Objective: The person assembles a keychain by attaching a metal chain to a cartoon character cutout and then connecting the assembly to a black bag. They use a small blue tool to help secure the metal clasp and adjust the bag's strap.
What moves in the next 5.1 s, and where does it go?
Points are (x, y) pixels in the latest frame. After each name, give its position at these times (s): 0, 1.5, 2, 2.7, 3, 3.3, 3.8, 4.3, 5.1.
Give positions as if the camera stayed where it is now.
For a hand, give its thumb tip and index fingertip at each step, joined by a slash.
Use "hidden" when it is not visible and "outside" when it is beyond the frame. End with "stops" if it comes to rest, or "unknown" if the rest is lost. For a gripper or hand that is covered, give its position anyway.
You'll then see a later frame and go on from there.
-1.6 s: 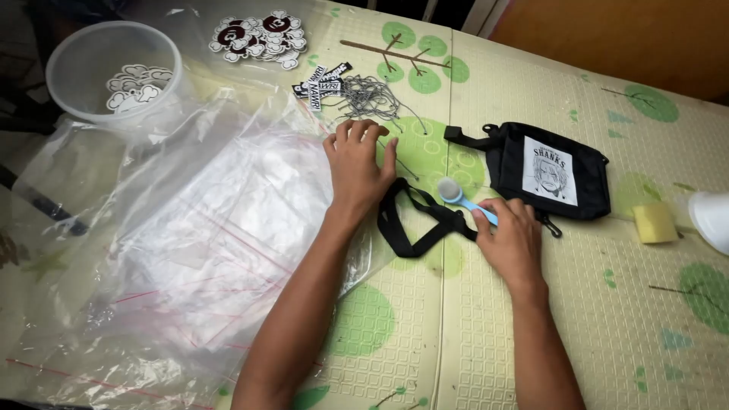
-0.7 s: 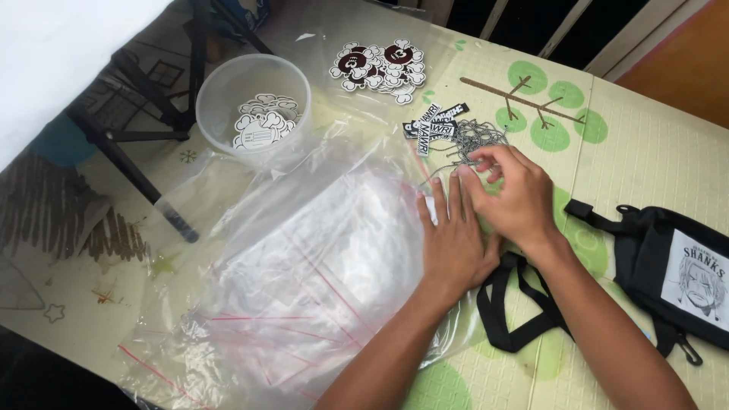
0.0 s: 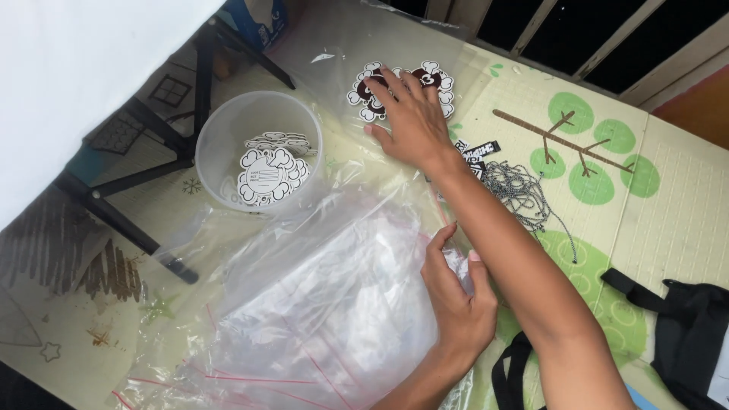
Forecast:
skull-and-crossbones cutout tag: (387, 91) (435, 230) (435, 228) (436, 227) (436, 226) (435, 226) (443, 229) (478, 247) (552, 346)
short metal ball chain: hidden hidden hidden hidden hidden (518, 212) (582, 185) outside outside
left hand: (471, 258)/(451, 229) (445, 232)/(429, 230) (444, 230)/(428, 230) (447, 230)/(428, 227) (445, 229)/(427, 227) (445, 229)/(426, 227) (450, 228)/(434, 236) (488, 246)/(459, 222) (535, 331)/(561, 366)
right hand: (367, 127)/(368, 81) (492, 233)/(489, 215) (521, 201)/(521, 197) (509, 231)/(511, 225) (508, 231)/(509, 219) (531, 214)/(525, 215) (584, 194)/(589, 175) outside outside

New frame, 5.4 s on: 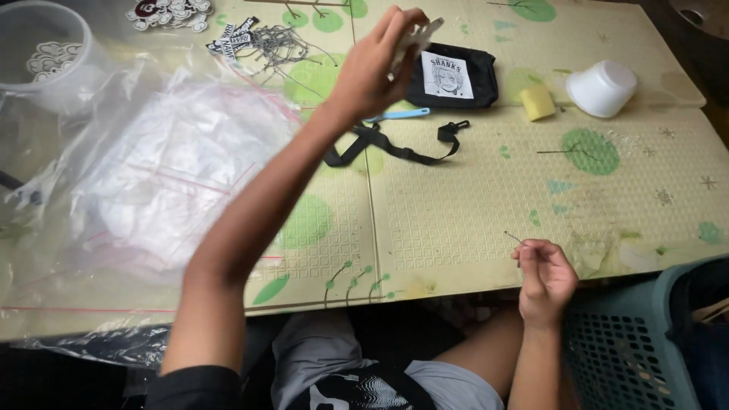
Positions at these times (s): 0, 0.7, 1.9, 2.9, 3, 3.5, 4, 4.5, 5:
skull-and-crossbones cutout tag: (415, 43) (443, 107) (440, 104) (437, 104) (438, 104) (438, 105) (437, 106) (439, 107) (443, 100)
short metal ball chain: (516, 239) (458, 101) (454, 99) (446, 100) stops
left hand: (412, 52)/(424, 21) (441, 109)/(447, 90) (439, 106)/(447, 93) (439, 106)/(447, 94) (440, 107)/(448, 95) (443, 110)/(447, 100) (439, 112)/(450, 87) (431, 115)/(448, 91) (426, 115)/(446, 89)
right hand: (528, 248)/(527, 246) (458, 102)/(459, 90) (456, 95)/(455, 96) (449, 97)/(448, 97) (451, 97)/(449, 98) (450, 98)/(449, 98) (450, 98)/(453, 89) (447, 99)/(452, 89) (449, 100)/(448, 98)

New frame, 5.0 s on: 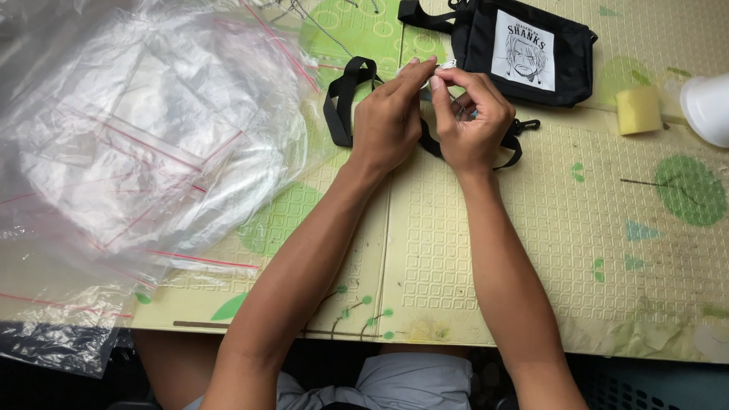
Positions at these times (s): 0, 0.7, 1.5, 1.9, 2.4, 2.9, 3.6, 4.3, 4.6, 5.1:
skull-and-crossbones cutout tag: (431, 75) (409, 67) (412, 78) (414, 82) (392, 99) (391, 104) (398, 104) (406, 103) stops
short metal ball chain: (436, 73) (422, 67) (424, 76) (428, 73) (433, 70) (432, 74) (444, 80) (450, 78) (452, 80) (448, 74)
left hand: (407, 96)/(435, 60) (396, 80)/(410, 45) (404, 76)/(421, 57) (417, 75)/(420, 60) (418, 71)/(420, 65) (420, 76)/(424, 68) (432, 80)/(435, 69) (438, 82)/(444, 70) (442, 81)/(445, 75) (438, 76)/(439, 69)
right hand: (437, 78)/(435, 76) (431, 83)/(432, 86) (425, 89)/(428, 90) (432, 84)/(434, 85) (450, 72)/(454, 63) (430, 76)/(434, 74) (461, 82)/(466, 54) (457, 84)/(458, 75) (462, 80)/(463, 73) (454, 84)/(446, 79)

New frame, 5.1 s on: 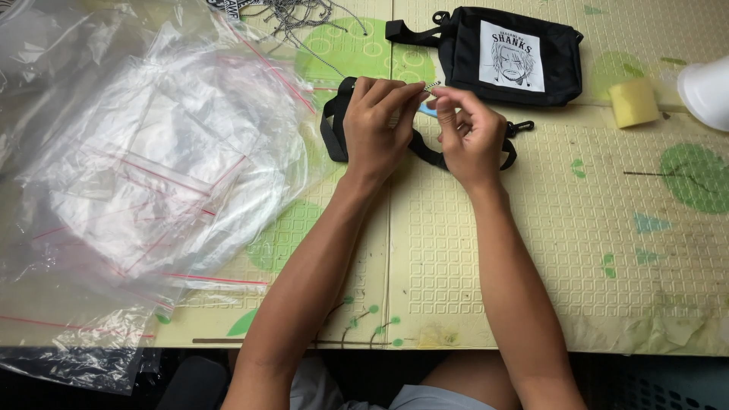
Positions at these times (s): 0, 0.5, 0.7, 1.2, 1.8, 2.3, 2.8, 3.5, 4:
skull-and-crossbones cutout tag: (396, 116) (401, 120) (401, 121) (402, 120) (398, 117) (400, 120) (415, 111) (409, 108) (411, 127)
short metal ball chain: (433, 88) (440, 94) (438, 97) (442, 97) (441, 98) (434, 99) (444, 98) (440, 94) (431, 103)
left hand: (424, 90)/(424, 83) (426, 96)/(431, 93) (428, 96)/(430, 89) (433, 99)/(430, 89) (425, 94)/(424, 89) (426, 96)/(426, 91) (437, 100)/(438, 85) (396, 104)/(422, 83) (448, 152)/(427, 88)
right hand: (440, 96)/(433, 92) (440, 96)/(445, 104) (442, 96)/(445, 102) (459, 91)/(460, 98) (483, 88)/(468, 91) (441, 99)/(440, 98) (461, 94)/(472, 79) (461, 96)/(478, 79) (446, 99)/(460, 81)

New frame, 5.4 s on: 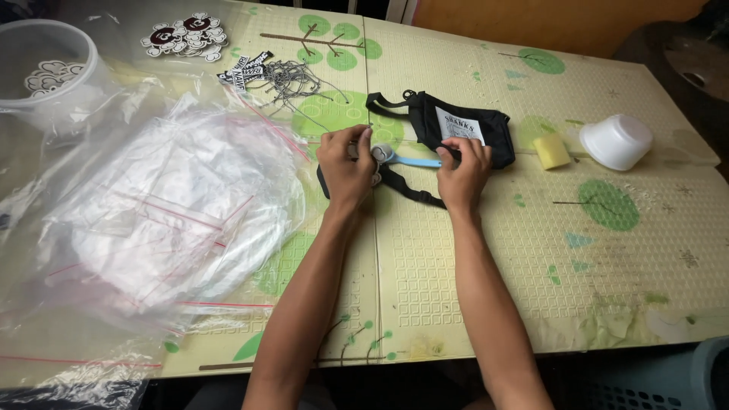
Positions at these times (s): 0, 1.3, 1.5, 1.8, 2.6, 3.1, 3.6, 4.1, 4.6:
skull-and-crossbones cutout tag: (375, 159) (402, 175) (403, 178) (404, 183) (409, 190) (405, 189) (410, 191) stops
short metal ball chain: hidden hidden hidden (427, 173) (437, 197) (435, 184) stops
black pouch bag with Shanks print: (461, 131) (436, 244) (427, 252) (428, 253) (431, 254) stops
left hand: (368, 130)/(368, 127) (414, 168)/(416, 171) (418, 177)/(420, 178) (419, 179)/(421, 178) (433, 201)/(435, 197) (426, 186)/(427, 183) (432, 190)/(437, 188) stops
right hand: (439, 148)/(444, 146) (455, 174)/(451, 171) (450, 172)/(440, 168) (446, 176)/(446, 164) (453, 188)/(447, 184) (444, 186)/(444, 183) (443, 185)/(441, 184) stops

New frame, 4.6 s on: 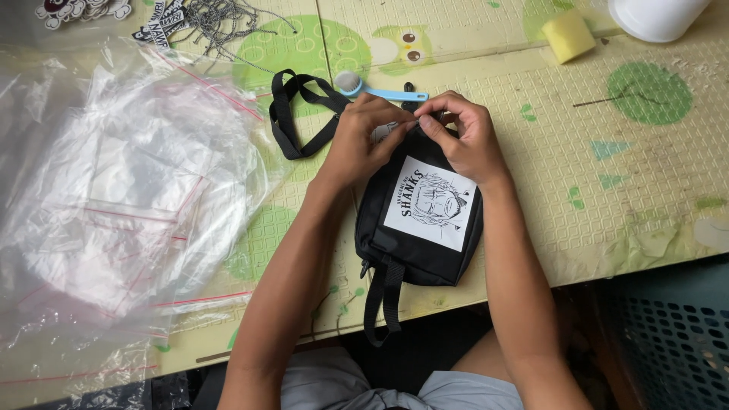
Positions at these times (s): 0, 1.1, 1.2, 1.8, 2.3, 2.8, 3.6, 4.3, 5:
skull-and-crossbones cutout tag: (384, 130) (384, 130) (384, 131) (383, 131) (384, 132) (384, 123) (385, 110) (386, 111) (398, 98)
short metal ball chain: (416, 118) (419, 123) (419, 123) (417, 121) (416, 121) (414, 122) (415, 110) (413, 115) (425, 106)
left hand: (411, 126)/(416, 122) (409, 125)/(413, 121) (410, 125)/(412, 122) (409, 126)/(410, 121) (409, 126)/(414, 119) (412, 125)/(411, 121) (393, 113)/(380, 74) (378, 85)/(391, 89) (404, 121)/(405, 99)
right hand: (415, 118)/(415, 115) (416, 132)/(417, 119) (416, 132)/(418, 118) (417, 126)/(418, 116) (415, 126)/(416, 116) (414, 122)/(416, 117) (442, 100)/(440, 104) (421, 121)/(420, 120) (425, 108)/(429, 107)

